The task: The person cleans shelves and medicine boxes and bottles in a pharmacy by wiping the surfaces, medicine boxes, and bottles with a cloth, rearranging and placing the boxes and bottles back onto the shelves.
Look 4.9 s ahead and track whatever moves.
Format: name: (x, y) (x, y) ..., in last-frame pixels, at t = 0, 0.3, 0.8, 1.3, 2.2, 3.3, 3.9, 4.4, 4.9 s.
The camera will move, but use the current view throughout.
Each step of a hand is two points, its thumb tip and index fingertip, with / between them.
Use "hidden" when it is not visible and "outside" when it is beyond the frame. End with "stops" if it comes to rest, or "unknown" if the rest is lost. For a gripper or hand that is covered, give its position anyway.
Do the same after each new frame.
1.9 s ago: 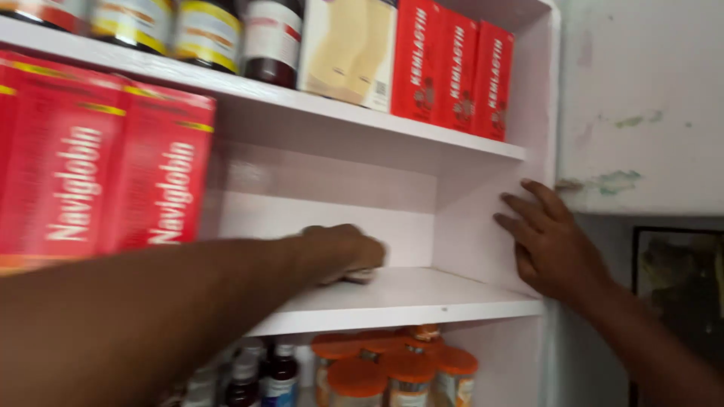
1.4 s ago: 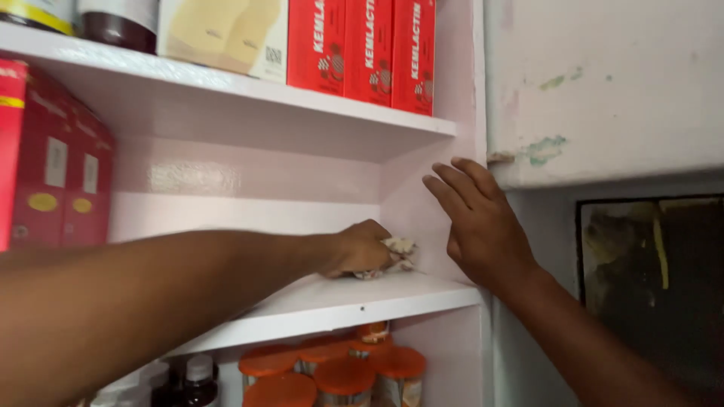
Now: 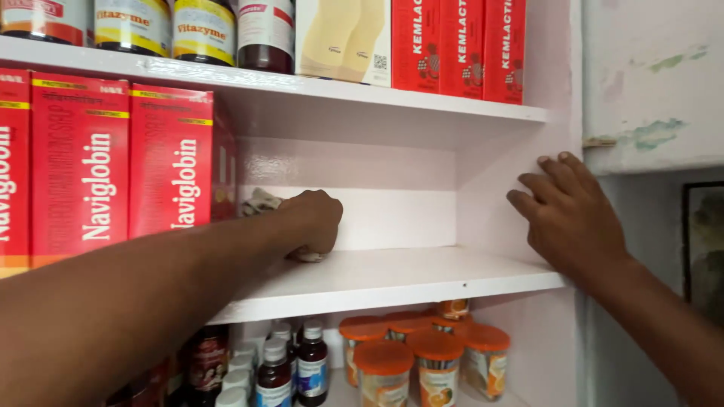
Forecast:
floral patterned cloth: (271, 215) (382, 244) (441, 221) (491, 197) (519, 247) (338, 257) (409, 263) (402, 259) (387, 265)
left hand: (311, 245)/(315, 238) (393, 234)/(405, 221) (473, 230)/(466, 215) (507, 158)/(485, 141) (507, 255)/(551, 221) (361, 232)/(348, 226) (410, 257)/(384, 258) (282, 235)/(281, 242) (283, 220)/(280, 220)
right hand: (541, 209)/(518, 194) (554, 198)/(523, 168) (569, 200)/(543, 168) (539, 202)/(508, 164) (508, 154)/(496, 148) (477, 217)/(481, 198) (398, 249)/(383, 215) (382, 257)/(408, 263) (321, 260)/(324, 244)

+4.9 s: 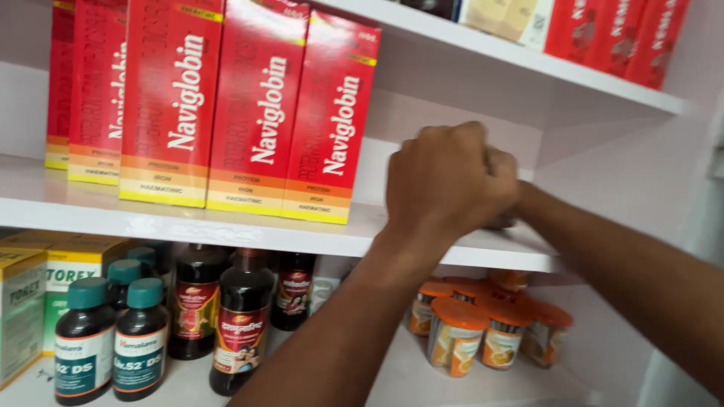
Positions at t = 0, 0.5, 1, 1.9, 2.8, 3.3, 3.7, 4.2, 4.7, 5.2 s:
floral patterned cloth: (500, 223) (511, 228) (424, 120) (16, 121) stops
red Naviglobin box: (331, 119) (331, 119) (331, 119) (331, 119) (349, 113) (440, 124) (560, 159) (549, 164) (540, 168) (643, 156)
left hand: (494, 156)/(475, 156) (496, 136)/(484, 153) (485, 191)/(537, 80) (54, 53)/outside (293, 138)/(299, 110) (293, 162)/(321, 129) (297, 163)/(315, 120) (294, 164)/(311, 131) (292, 163)/(312, 133) (283, 146)/(301, 121)
right hand: (441, 205)/(436, 192) (540, 232)/(526, 234) (621, 40)/(456, 73) (357, 156)/(372, 135) (353, 166)/(347, 139) (420, 178)/(466, 145) (525, 207)/(590, 172) (530, 212)/(536, 168) (511, 208)/(508, 198) (325, 153)/(347, 132)

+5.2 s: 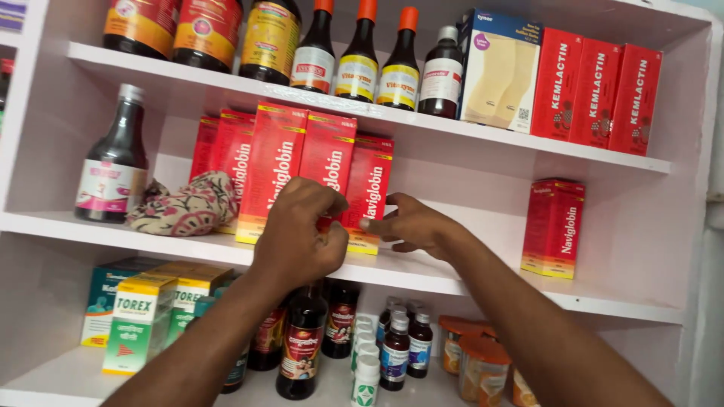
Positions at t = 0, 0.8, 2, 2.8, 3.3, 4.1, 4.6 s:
red Naviglobin box: (368, 194) (488, 213) (526, 219) (521, 222) stops
red Naviglobin box: (327, 164) (327, 164) (327, 164) (360, 190) (471, 215) stops
left hand: (331, 225)/(341, 211) (330, 227)/(338, 210) (336, 224)/(341, 219) (286, 194)/(281, 179) (295, 197)/(293, 185) (298, 201)/(300, 194) (303, 205)/(300, 198)
right hand: (360, 223)/(379, 205) (479, 237)/(492, 230) (526, 251)/(511, 226) (355, 230)/(364, 211) (478, 236)/(477, 187) (521, 236)/(517, 230) (498, 236)/(512, 245)

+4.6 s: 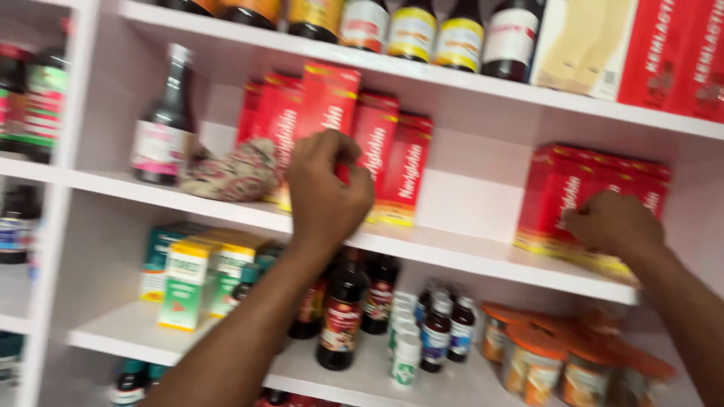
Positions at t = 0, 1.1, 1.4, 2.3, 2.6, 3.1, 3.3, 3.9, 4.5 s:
red Naviglobin box: (325, 113) (443, 152) (479, 168) (513, 186) (518, 187) (529, 178) stops
red Naviglobin box: (404, 170) (404, 170) (404, 170) (404, 170) (404, 170) (404, 170) (404, 170) (408, 161) (587, 196)
left hand: (353, 167)/(350, 159) (401, 212)/(425, 177) (404, 247)/(437, 202) (410, 226)/(418, 198) (409, 225)/(414, 199) (381, 182)/(383, 181) (378, 186)/(379, 184) (375, 185)/(376, 185) (384, 194)/(386, 193)
right hand: (560, 216)/(576, 227) (433, 180)/(471, 136) (472, 193)/(502, 147) (503, 214)/(548, 180) (500, 219)/(541, 186) (387, 190)/(417, 167) (385, 204)/(421, 180) (385, 187)/(439, 163) (569, 224)/(589, 206)

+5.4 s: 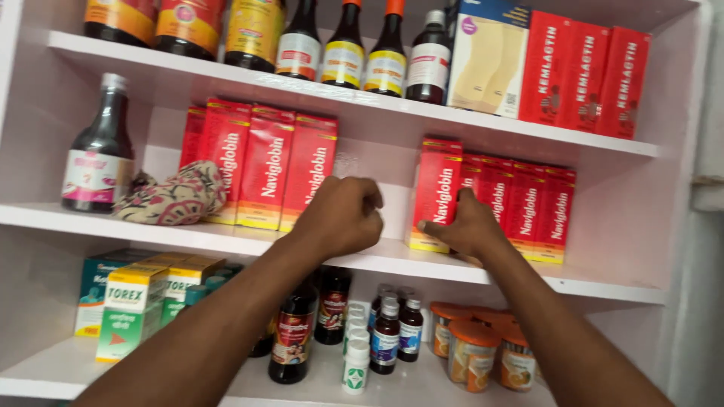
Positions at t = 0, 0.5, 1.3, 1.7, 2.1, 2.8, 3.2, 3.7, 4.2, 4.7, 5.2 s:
red Naviglobin box: (437, 194) (486, 194) (567, 210) (562, 206) (586, 200) stops
red Naviglobin box: (310, 170) (310, 170) (310, 170) (310, 170) (315, 170) (314, 164) (334, 163) (478, 196) (552, 205) (557, 213) (534, 208)
red Naviglobin box: (265, 167) (265, 167) (265, 167) (265, 167) (265, 167) (265, 167) (265, 167) (265, 167) (265, 167) (265, 167) (273, 152)
left hand: (370, 215)/(375, 207) (463, 239)/(449, 211) (467, 240)/(473, 221) (418, 203)/(421, 189) (330, 176)/(295, 118) (335, 175)/(304, 111) (342, 188)/(310, 120) (497, 205)/(467, 159) (554, 265)/(560, 251) (486, 210)/(493, 195) (296, 186)/(262, 124)
right hand: (422, 228)/(454, 205) (473, 220)/(499, 204) (546, 241)/(572, 237) (536, 234)/(563, 241) (437, 220)/(456, 227) (454, 223)/(466, 231) (468, 212)/(474, 219) (502, 187)/(509, 202) (555, 229)/(579, 216) (550, 239)/(569, 225) (520, 243)/(553, 228)

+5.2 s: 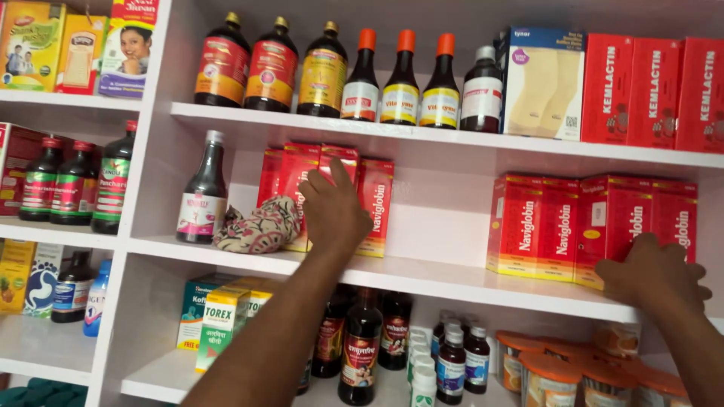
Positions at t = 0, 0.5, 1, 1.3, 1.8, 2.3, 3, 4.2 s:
red Naviglobin box: (619, 230) (620, 228) (621, 229) (635, 222) stops
red Naviglobin box: (338, 181) (371, 195) (561, 221) (585, 216) (583, 225) stops
red Naviglobin box: (376, 207) (376, 207) (376, 207) (376, 207) (376, 207) (378, 184) (382, 205) (545, 224)
left hand: (359, 213)/(330, 158) (383, 212)/(360, 151) (573, 264)/(557, 218) (608, 276)/(605, 243) (442, 205)/(446, 169) (396, 215)/(364, 167) (397, 207)/(349, 164) (563, 251)/(520, 212)
right hand: (602, 270)/(644, 254) (601, 270)/(643, 246) (613, 265)/(638, 251) (622, 258)/(641, 256) (592, 253)/(619, 262) (592, 257)/(628, 262) (587, 265)/(623, 261) (585, 261)/(626, 264)

